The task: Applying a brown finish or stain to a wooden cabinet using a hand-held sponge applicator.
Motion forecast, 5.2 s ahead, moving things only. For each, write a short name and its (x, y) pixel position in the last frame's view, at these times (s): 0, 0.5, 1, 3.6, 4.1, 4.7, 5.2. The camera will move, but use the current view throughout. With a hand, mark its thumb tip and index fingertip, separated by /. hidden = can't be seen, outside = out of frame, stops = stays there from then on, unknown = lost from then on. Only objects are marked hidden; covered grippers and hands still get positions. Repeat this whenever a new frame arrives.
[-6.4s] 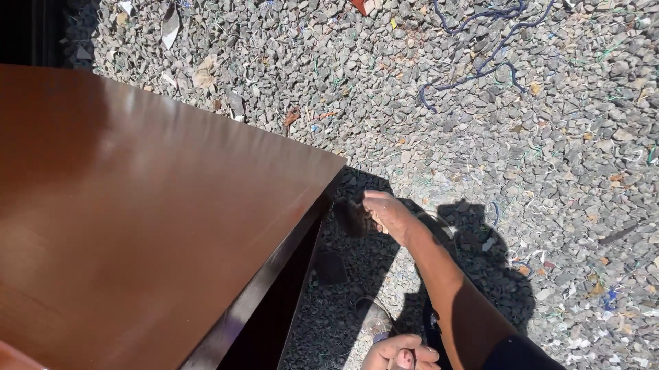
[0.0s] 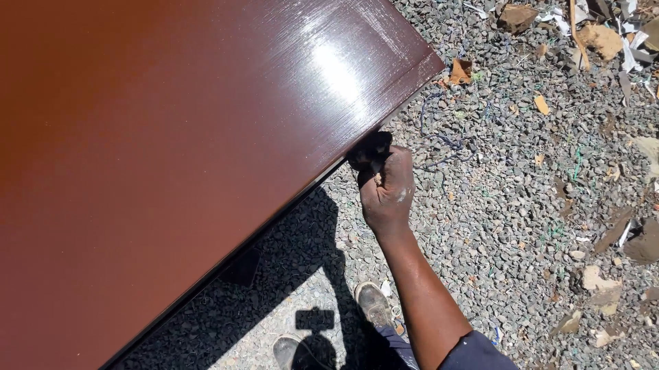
brown-stained sponge applicator: (371, 152) (356, 202) (318, 215) outside outside outside outside
right hand: (368, 160)/(368, 155) (371, 205)/(368, 186) (322, 198)/(298, 184) outside outside outside outside

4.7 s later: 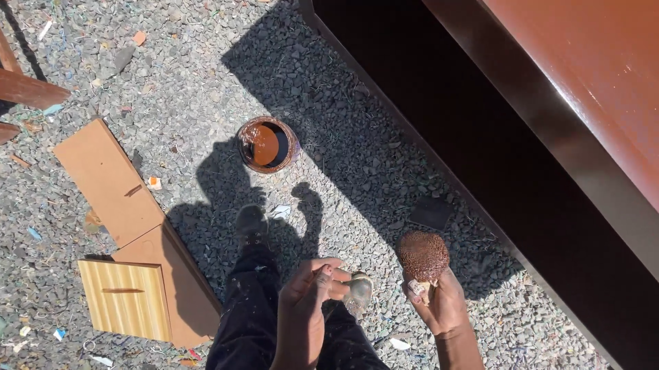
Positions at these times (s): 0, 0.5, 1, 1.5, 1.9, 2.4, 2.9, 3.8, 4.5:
brown-stained sponge applicator: (423, 258) (282, 169) (251, 147) (247, 167) (263, 195) outside hidden hidden outside
open can of brown stain: (267, 144) (267, 144) (267, 144) (272, 152) (251, 159) (199, 280) outside outside hidden
left hand: (327, 271)/(342, 262) (214, 188)/(228, 188) (232, 165)/(235, 162) (247, 178)/(247, 173) (236, 189)/(229, 175) (176, 353)/(162, 293) outside unknown
right hand: (436, 261)/(412, 251) (289, 169)/(289, 166) (254, 145)/(259, 148) (256, 167)/(266, 174) (274, 199)/(282, 193) outside/(348, 369) unknown

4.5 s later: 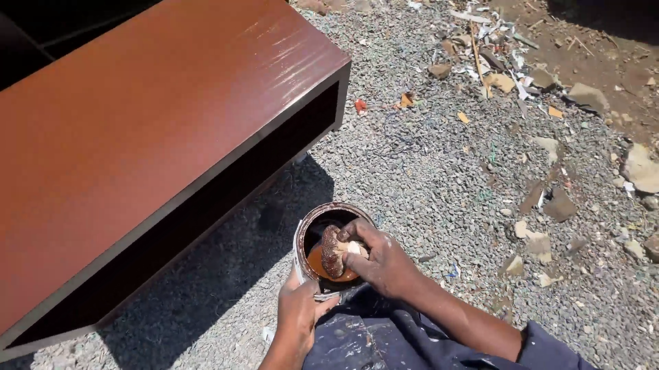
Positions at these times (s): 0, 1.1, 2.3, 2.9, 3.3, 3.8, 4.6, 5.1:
brown-stained sponge applicator: (337, 251) (405, 143) outside outside outside outside outside outside
open can of brown stain: (332, 247) (410, 112) outside outside outside outside outside outside
left hand: (317, 285)/(297, 262) (371, 111)/(382, 113) outside/(391, 0) outside outside outside outside outside
right hand: (345, 258)/(357, 221) (408, 143)/(436, 157) outside outside outside outside outside outside

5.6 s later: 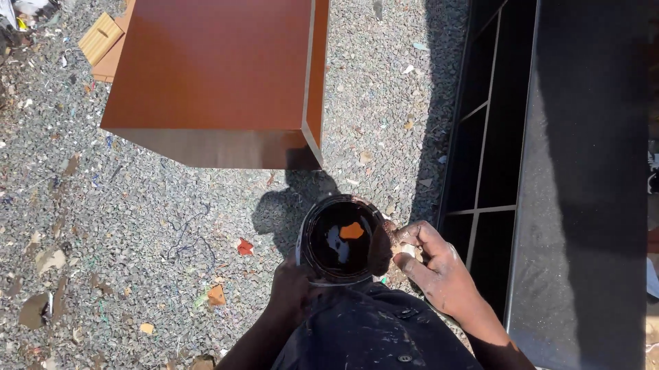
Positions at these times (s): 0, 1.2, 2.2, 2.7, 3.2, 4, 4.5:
brown-stained sponge applicator: (385, 248) (369, 263) (369, 257) (327, 257) (232, 325) outside outside
open can of brown stain: (343, 239) (334, 248) (339, 240) (276, 275) (212, 310) outside outside
left hand: (310, 271)/(318, 252) (318, 296)/(306, 256) (318, 276)/(320, 255) unknown
right hand: (397, 252)/(411, 256) (381, 265)/(393, 268) (376, 262)/(366, 246) (332, 257)/(329, 244) (243, 327)/(243, 324) outside outside

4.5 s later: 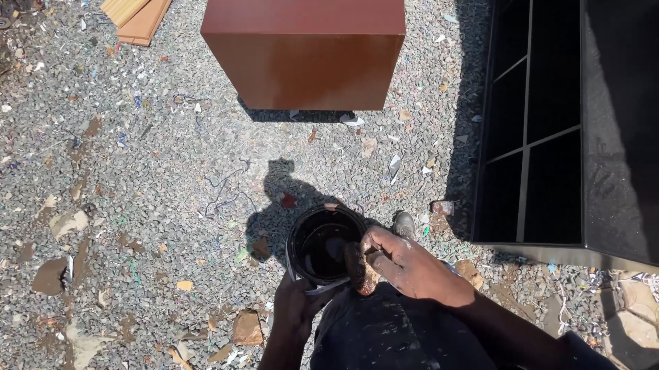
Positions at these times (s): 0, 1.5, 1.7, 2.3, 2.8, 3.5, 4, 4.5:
brown-stained sponge applicator: (359, 267) (392, 248) (396, 246) (447, 180) (535, 97) (559, 84) (533, 93) (441, 106)
open can of brown stain: (326, 248) (348, 239) (358, 232) (402, 188) (465, 122) (498, 99) (466, 112) (390, 127)
left hand: (322, 279)/(316, 252) (339, 270)/(335, 248) (349, 266)/(342, 242) (395, 214)/(383, 195) (462, 140)/(446, 133) (496, 118)/(472, 108) (468, 134)/(446, 124) (386, 147)/(375, 137)
right hand: (371, 256)/(371, 254) (407, 236)/(401, 219) (412, 233)/(405, 225) (457, 171)/(459, 178) (547, 90)/(552, 93) (576, 78)/(576, 80) (551, 85)/(551, 87) (454, 93)/(453, 103)

